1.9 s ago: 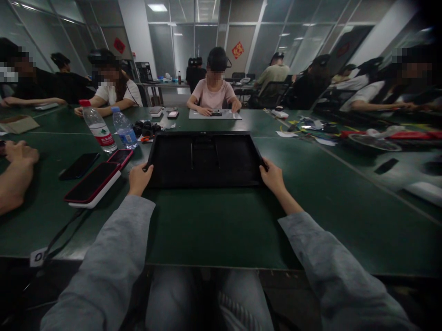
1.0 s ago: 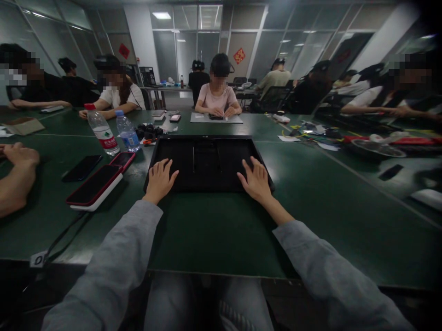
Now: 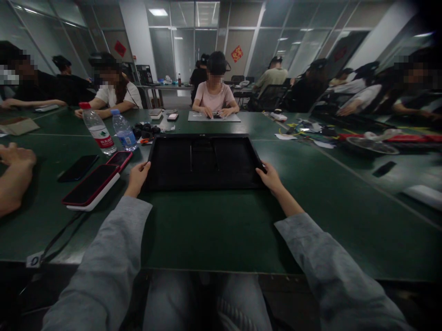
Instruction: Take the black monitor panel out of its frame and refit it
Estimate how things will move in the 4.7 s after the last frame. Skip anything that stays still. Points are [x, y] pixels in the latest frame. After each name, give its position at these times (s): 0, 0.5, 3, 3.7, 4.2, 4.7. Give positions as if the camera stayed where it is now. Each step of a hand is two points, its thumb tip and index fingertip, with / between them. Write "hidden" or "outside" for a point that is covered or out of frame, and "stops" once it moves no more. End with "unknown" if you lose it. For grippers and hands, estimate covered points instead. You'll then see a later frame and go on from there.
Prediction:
black monitor panel: [204, 164] [204, 165] [319, 158] stops
black rectangular monitor frame: [204, 163] [204, 164] [327, 136] [235, 139] [214, 155] [206, 162]
left hand: [149, 164]/[150, 164] [144, 164]/[146, 169] [145, 171]/[139, 175] [153, 163]/[148, 161] [155, 165]/[155, 165] [153, 167]/[154, 169]
right hand: [254, 168]/[257, 160] [254, 165]/[256, 157] [325, 169]/[368, 155] [285, 159]/[302, 143] [270, 161]/[277, 150] unknown

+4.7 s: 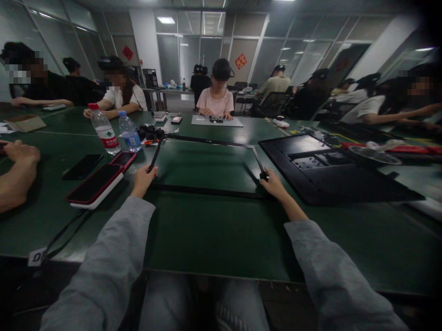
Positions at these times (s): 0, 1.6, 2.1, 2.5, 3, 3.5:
left hand: [157, 168]/[157, 170] [156, 173]/[154, 172] [165, 174]/[154, 169] [159, 170]/[156, 165] [162, 171]/[161, 165] [167, 173]/[164, 167]

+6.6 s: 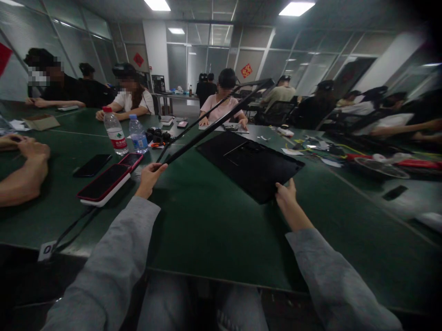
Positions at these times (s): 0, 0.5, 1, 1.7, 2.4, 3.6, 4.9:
black monitor panel: [262, 168] [215, 169] stops
black rectangular monitor frame: [211, 121] [219, 141] [215, 163] [214, 165] stops
left hand: [169, 164]/[163, 167] [173, 170]/[165, 168] [180, 179]/[173, 176] [178, 177]/[175, 173] [161, 171]/[160, 168] stops

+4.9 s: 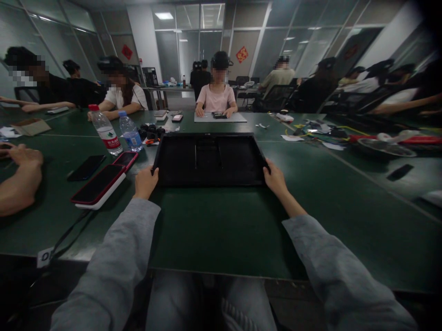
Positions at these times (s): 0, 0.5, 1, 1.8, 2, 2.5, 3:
left hand: [157, 169]/[155, 168] [158, 170]/[154, 168] [173, 171]/[171, 159] [151, 166]/[151, 163] [150, 166]/[152, 164] [151, 166]/[153, 170] [146, 169]/[146, 177]
right hand: [264, 168]/[265, 159] [264, 168]/[265, 161] [242, 171]/[254, 154] [263, 165]/[269, 161] [261, 165]/[264, 162] [262, 168]/[263, 162] unknown

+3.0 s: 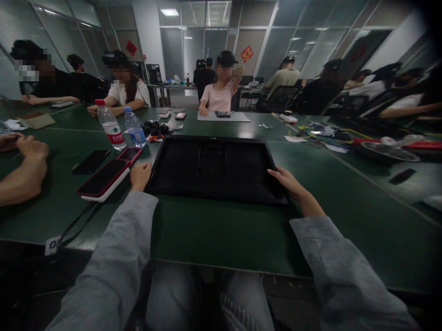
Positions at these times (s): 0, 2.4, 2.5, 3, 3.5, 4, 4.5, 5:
black rectangular monitor frame: hidden [328, 130] [323, 130] [239, 136] [210, 151] [211, 164] [210, 167] [207, 166]
left hand: [150, 164]/[150, 173] [154, 167]/[148, 171] [154, 167]/[148, 171] [162, 156]/[153, 151] [156, 158]/[155, 158] [162, 167]/[159, 170] [162, 169]/[159, 170] [159, 168]/[155, 166]

